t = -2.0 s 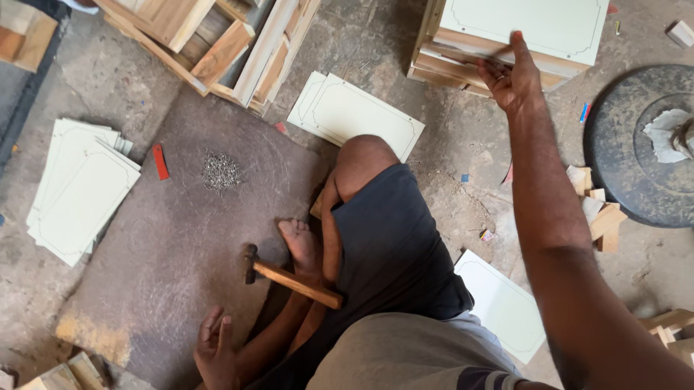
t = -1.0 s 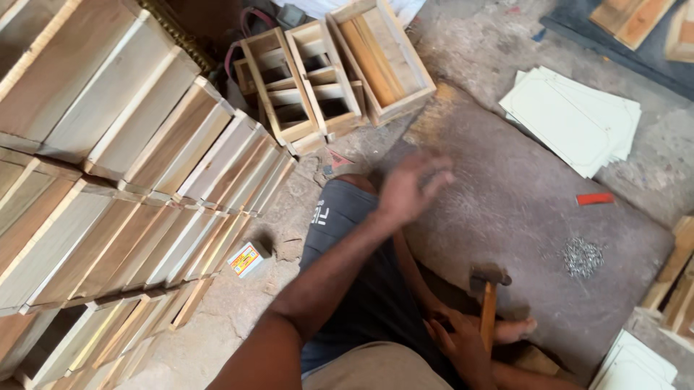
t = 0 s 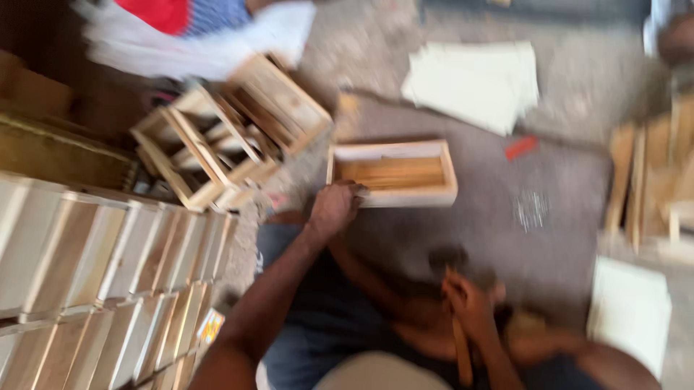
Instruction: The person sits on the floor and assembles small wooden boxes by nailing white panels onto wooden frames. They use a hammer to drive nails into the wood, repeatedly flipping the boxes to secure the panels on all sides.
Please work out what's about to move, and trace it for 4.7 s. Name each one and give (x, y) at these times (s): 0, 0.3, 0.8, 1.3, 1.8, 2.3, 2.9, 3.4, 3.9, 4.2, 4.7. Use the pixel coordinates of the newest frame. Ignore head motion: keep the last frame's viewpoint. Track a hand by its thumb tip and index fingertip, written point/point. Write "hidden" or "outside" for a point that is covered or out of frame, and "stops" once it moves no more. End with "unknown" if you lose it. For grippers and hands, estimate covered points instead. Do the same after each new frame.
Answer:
hammer with wooden handle: (455, 309) (458, 295) (470, 295) (468, 312) stops
open wooden box frame: (391, 173) (399, 195) (409, 191) (404, 199) (398, 203) (398, 203) (398, 203) (419, 214) (401, 202) (391, 193) (379, 185)
white panel with border: (631, 316) (631, 316) (631, 316) (643, 338) (680, 369) outside (417, 189) (422, 195) (407, 197) (401, 189) (396, 184)
left hand: (356, 195)/(358, 186) (369, 207)/(372, 203) (354, 180)/(347, 165) (369, 202)/(370, 179) (471, 279)/(477, 268) outside outside (374, 228)/(372, 186) (354, 209)/(359, 196) (361, 214)/(361, 194) (358, 216)/(359, 197)
right hand: (447, 290)/(449, 279) (459, 283)/(460, 276) (464, 288)/(476, 273) (673, 388)/outside outside outside (445, 257)/(451, 203) (455, 252)/(463, 230) (460, 239)/(469, 224) (462, 233)/(472, 220) (463, 234)/(473, 223)

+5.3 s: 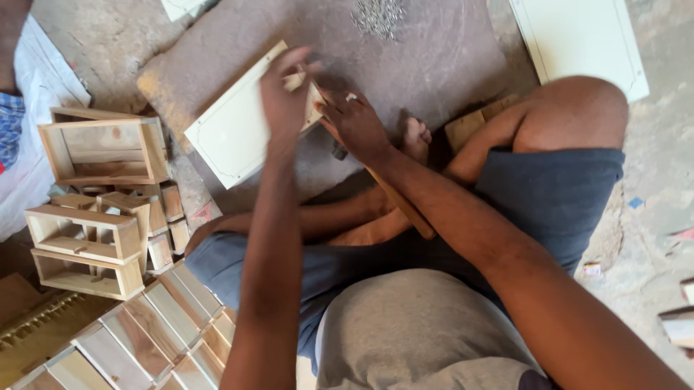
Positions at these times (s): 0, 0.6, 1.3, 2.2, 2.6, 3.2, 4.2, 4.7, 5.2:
open wooden box frame: (249, 119) (258, 125) (266, 110) (265, 112) (265, 116) (261, 121) (253, 121) (254, 121) (244, 112)
left hand: (313, 71)/(303, 55) (344, 67)/(346, 57) (263, 90)/(258, 84) (269, 67)/(262, 66) (264, 78)/(264, 75) (298, 118)/(293, 116) (313, 5)/outside (297, 64)/(302, 51) (291, 114)/(290, 108)

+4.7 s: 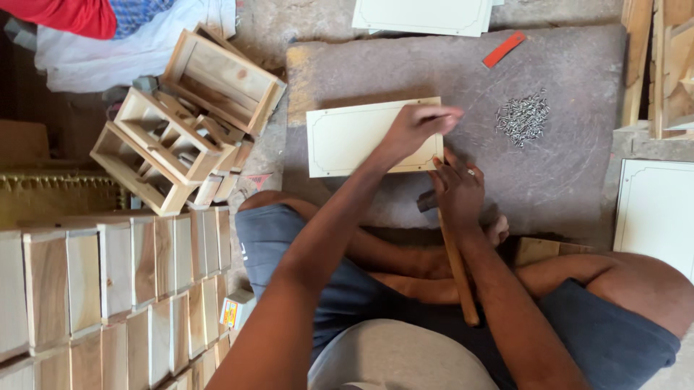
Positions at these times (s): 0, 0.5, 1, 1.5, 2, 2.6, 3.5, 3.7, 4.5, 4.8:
hammer with wooden handle: (454, 262) (454, 262) (457, 242) (456, 196) (471, 202) (473, 239) (466, 241) (459, 240) (467, 237) (466, 239)
open wooden box frame: (372, 141) (369, 130) (368, 141) (368, 141) (368, 141) (380, 150) (400, 152) (392, 142) stops
white panel with border: (372, 138) (369, 127) (366, 138) (366, 138) (366, 138) (380, 143) (397, 143) (389, 136) stops
left hand: (447, 121)/(454, 112) (414, 154)/(416, 149) (421, 160)/(419, 158) (420, 160)/(419, 157) (413, 162)/(418, 120) (340, 177)/(346, 112) (380, 176)/(363, 111) (474, 138)/(469, 119) (453, 151)/(461, 147) (335, 163)/(337, 156)
right hand: (432, 172)/(436, 158) (435, 167)/(438, 151) (439, 215)/(458, 190) (456, 217)/(470, 206) (460, 223)/(477, 211) (463, 263)/(468, 266) (460, 252)/(478, 227) (456, 255)/(471, 229) (461, 247)/(479, 220) (466, 243)/(467, 227)

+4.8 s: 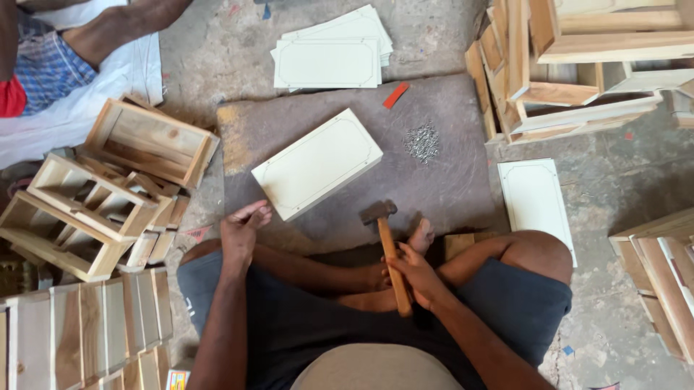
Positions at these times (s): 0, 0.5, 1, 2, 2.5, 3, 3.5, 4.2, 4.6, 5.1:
hammer with wooden handle: (391, 256) (384, 244) (356, 233) (351, 225) (330, 221) (365, 215) (401, 266) (397, 264) (413, 224) (402, 261)
open wooden box frame: (320, 170) (320, 170) (320, 170) (320, 170) (320, 170) (318, 179) (315, 189) (306, 191) stops
white panel with border: (317, 164) (317, 164) (317, 164) (317, 164) (317, 164) (321, 178) (326, 193) (305, 187) stops
left hand: (265, 206)/(267, 200) (281, 208)/(280, 204) (297, 213)/(294, 207) unknown
right hand: (392, 257)/(390, 246) (373, 262)/(377, 262) (348, 259)/(356, 252) (346, 248)/(349, 233) (332, 237)/(335, 223) (354, 240)/(360, 236) (389, 272)/(394, 278) (391, 275)/(394, 271) (401, 243)/(413, 221) (393, 273)/(403, 243)

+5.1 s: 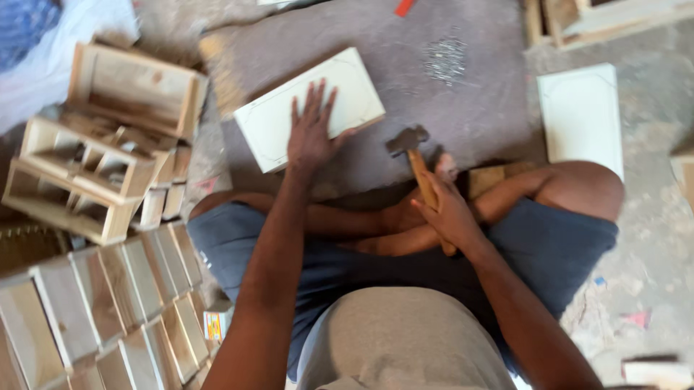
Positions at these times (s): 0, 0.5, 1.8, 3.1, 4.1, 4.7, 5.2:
hammer with wooden handle: (425, 184) (422, 176) (439, 192) (428, 161) (418, 117) (431, 124) (435, 165)
open wooden box frame: (311, 115) (311, 115) (311, 115) (311, 115) (311, 115) (311, 115) (327, 91)
white panel with border: (309, 109) (309, 109) (309, 109) (309, 109) (309, 109) (309, 109) (324, 86)
left hand: (355, 129)/(334, 83) (349, 125)/(330, 80) (449, 69)/(432, 45) (364, 105)/(363, 100) (368, 100)/(367, 86) (368, 106)/(353, 62) (382, 87)/(370, 57)
right hand: (415, 200)/(428, 167) (422, 191)/(439, 158) (462, 129)/(462, 122) (427, 176)/(422, 177) (421, 142)/(431, 135) (416, 144)/(427, 128) (434, 187)/(440, 190)

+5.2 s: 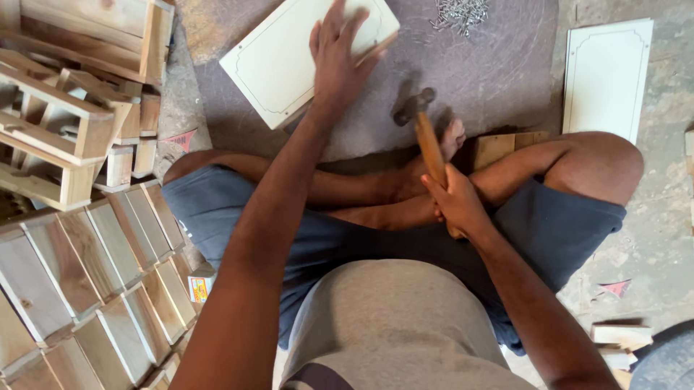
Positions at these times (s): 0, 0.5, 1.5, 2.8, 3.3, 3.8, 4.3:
hammer with wooden handle: (430, 152) (415, 145) (410, 145) (334, 119) (322, 112) (393, 142) (417, 213)
open wooden box frame: (311, 56) (312, 57) (312, 57) (312, 57) (312, 57) (302, 56) (402, 104)
white panel with border: (308, 50) (308, 50) (308, 50) (308, 50) (308, 50) (298, 50) (377, 93)
left hand: (378, 53)/(366, 14) (429, 26)/(428, 25) (247, 100)/(243, 86) (296, 109)/(271, 73) (293, 103)/(252, 61) (304, 115)/(258, 61) (388, 139)/(362, 76)
right hand: (428, 175)/(433, 177) (415, 170)/(421, 168) (413, 165)/(419, 161) (356, 153)/(361, 138) (347, 143)/(352, 127) (394, 172)/(401, 178) (440, 173)/(455, 135)

